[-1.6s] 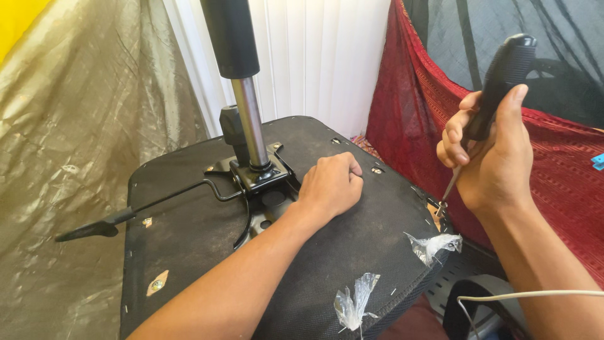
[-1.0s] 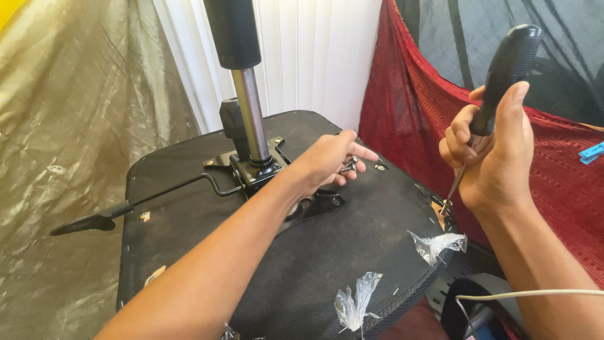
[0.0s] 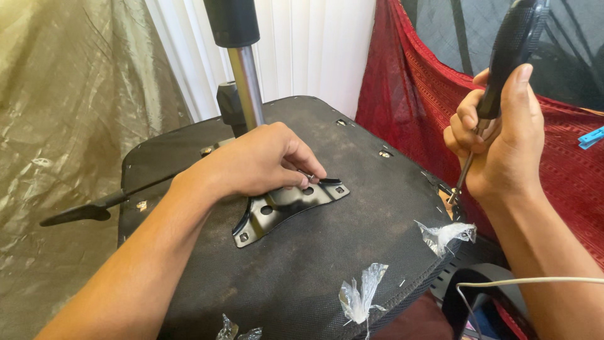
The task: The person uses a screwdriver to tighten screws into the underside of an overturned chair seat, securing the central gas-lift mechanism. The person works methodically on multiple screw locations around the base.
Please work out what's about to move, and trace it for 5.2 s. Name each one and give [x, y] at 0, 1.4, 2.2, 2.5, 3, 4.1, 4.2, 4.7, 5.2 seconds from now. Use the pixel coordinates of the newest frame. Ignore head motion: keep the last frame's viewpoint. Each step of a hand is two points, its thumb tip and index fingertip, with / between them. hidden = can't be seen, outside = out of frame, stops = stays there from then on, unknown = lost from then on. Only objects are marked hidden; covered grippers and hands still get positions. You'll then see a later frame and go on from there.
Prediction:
black-handled screwdriver: [494, 94] [495, 92] [494, 94] [492, 95] [503, 94] [488, 99] [491, 99] [480, 98] [492, 97]
small bunch of silver screws: [311, 178] [305, 210] stops
left hand: [307, 187]/[323, 177] [432, 193]/[437, 177] [460, 199]/[444, 194] [467, 206]/[438, 190] [445, 200]/[447, 191] [446, 205]/[448, 195] stops
right hand: [536, 69]/[484, 90] [542, 70]/[473, 93] [529, 72]/[484, 88] [527, 73]/[482, 91] [554, 75]/[483, 90] [516, 78]/[482, 95] [527, 78]/[478, 98] [519, 80]/[470, 95] [535, 76]/[474, 95]

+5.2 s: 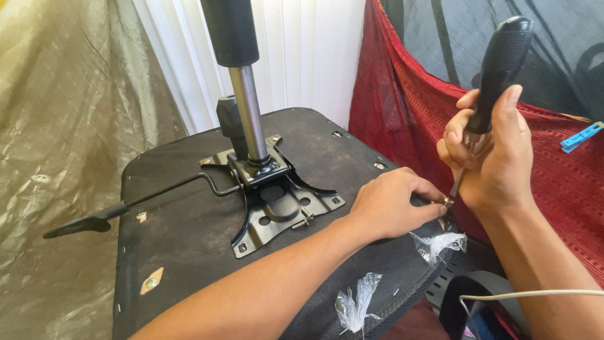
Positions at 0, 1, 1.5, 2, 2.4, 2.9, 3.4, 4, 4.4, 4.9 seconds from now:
black-handled screwdriver: [484, 110] [476, 114] [478, 115] [481, 124] [439, 133] [427, 146] [429, 163] [422, 179] [422, 195] [430, 136]
black chair seat with gas-lift mechanism: [277, 211] [277, 211] [277, 211] [277, 211] [277, 211] [277, 211] [277, 211] [284, 213] [284, 215] [305, 232]
left hand: [442, 212]/[441, 204] [443, 211]/[447, 202] [454, 203]/[434, 203] [433, 188]/[419, 190] [430, 179]/[414, 182] [415, 130]/[403, 147] [311, 114]/[268, 97] [287, 116]/[275, 124] [290, 116]/[277, 125] [300, 103]/[254, 93]
right hand: [523, 91]/[468, 108] [519, 89]/[463, 118] [516, 88]/[460, 113] [510, 96]/[464, 114] [450, 116]/[423, 137] [417, 149]/[417, 167] [413, 174]/[428, 181] [411, 195]/[427, 195] [414, 216]/[414, 217] [411, 138]/[420, 161]

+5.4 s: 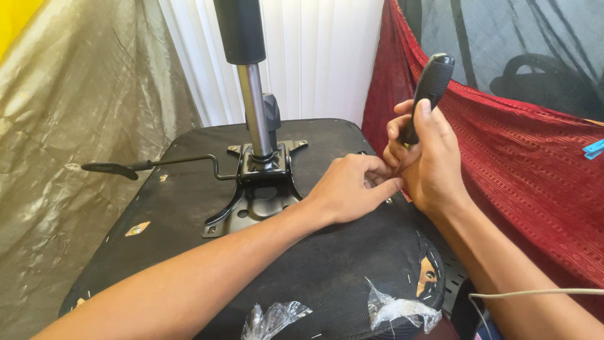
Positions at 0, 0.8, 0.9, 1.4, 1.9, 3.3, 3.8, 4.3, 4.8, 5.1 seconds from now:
black-handled screwdriver: [414, 125] [389, 122] [391, 123] [396, 123] [400, 124] [399, 126] [402, 126] [400, 125] [398, 124] [396, 123]
left hand: [397, 180]/[391, 173] [384, 170]/[391, 172] [383, 172]/[392, 173] [385, 172]/[394, 176] [386, 175]/[395, 176] [381, 181]/[386, 176] [385, 181]/[390, 176] [385, 180]/[386, 180] [367, 171]/[380, 168] [349, 160]/[360, 158]
right hand: [426, 101]/[402, 109] [396, 126]/[389, 106] [395, 127]/[390, 107] [394, 131]/[391, 111] [394, 122]/[394, 113] [396, 126]/[381, 113] [398, 125]/[391, 116] [414, 115]/[381, 124] [404, 119]/[387, 126] [412, 116]/[377, 122]

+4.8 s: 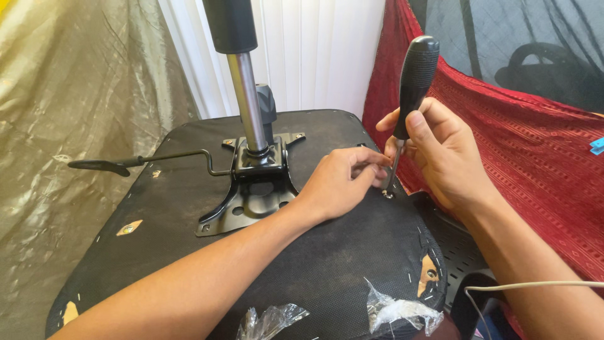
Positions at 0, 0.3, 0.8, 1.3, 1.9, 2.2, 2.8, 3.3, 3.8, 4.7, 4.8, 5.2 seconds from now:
left hand: [373, 167]/[386, 163] [355, 154]/[366, 152] [361, 160]/[370, 158] [363, 164]/[373, 162] [363, 169]/[374, 167] [364, 171]/[374, 170] [365, 169]/[375, 169] [383, 188]/[391, 180] [379, 187]/[388, 180] stops
right hand: [414, 112]/[395, 119] [422, 109]/[384, 115] [422, 106]/[388, 116] [418, 110]/[407, 107] [429, 105]/[410, 85] [427, 101]/[406, 97] [446, 96]/[406, 110] [451, 88]/[410, 104] [445, 89]/[396, 100] [453, 92]/[403, 108] [456, 92]/[407, 108] [446, 96]/[401, 107]

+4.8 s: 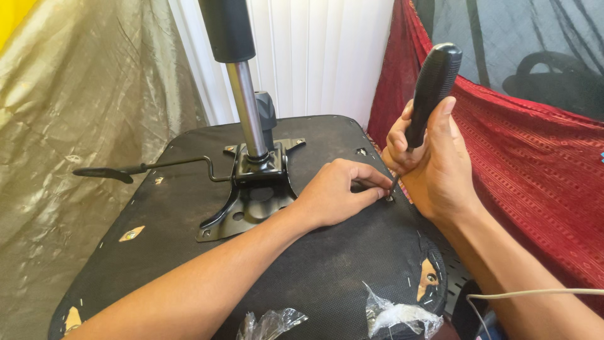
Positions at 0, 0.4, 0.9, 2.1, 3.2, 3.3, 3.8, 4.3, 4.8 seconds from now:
black-handled screwdriver: [417, 127] [413, 128] [412, 126] [405, 125] [409, 124] [404, 120] [404, 122] [408, 120] [401, 116]
right hand: [458, 100]/[409, 115] [448, 103]/[403, 114] [443, 106]/[404, 113] [431, 102]/[394, 124] [439, 99]/[394, 122] [440, 105]/[392, 117] [438, 104]/[385, 117] [436, 100]/[393, 122] [426, 94]/[386, 104]

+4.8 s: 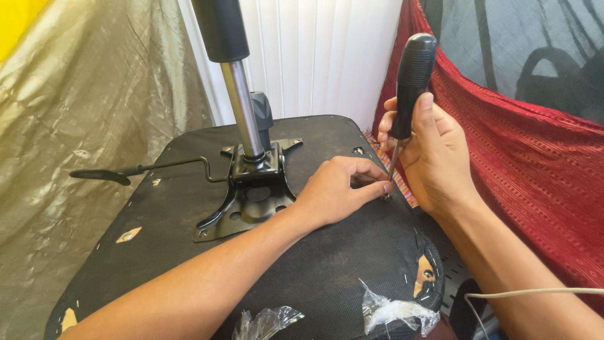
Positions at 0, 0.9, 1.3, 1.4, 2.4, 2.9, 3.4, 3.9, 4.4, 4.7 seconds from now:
left hand: [388, 187]/[386, 180] [377, 170]/[384, 165] [343, 153]/[355, 151] [344, 154]/[356, 151] [363, 179]/[378, 170] stops
right hand: [429, 96]/[389, 106] [430, 101]/[392, 107] [437, 99]/[403, 108] [439, 96]/[396, 109] [441, 98]/[405, 105] [433, 100]/[394, 111] [434, 102]/[401, 112] [441, 100]/[394, 111] [444, 99]/[390, 119] [431, 101]/[398, 114]

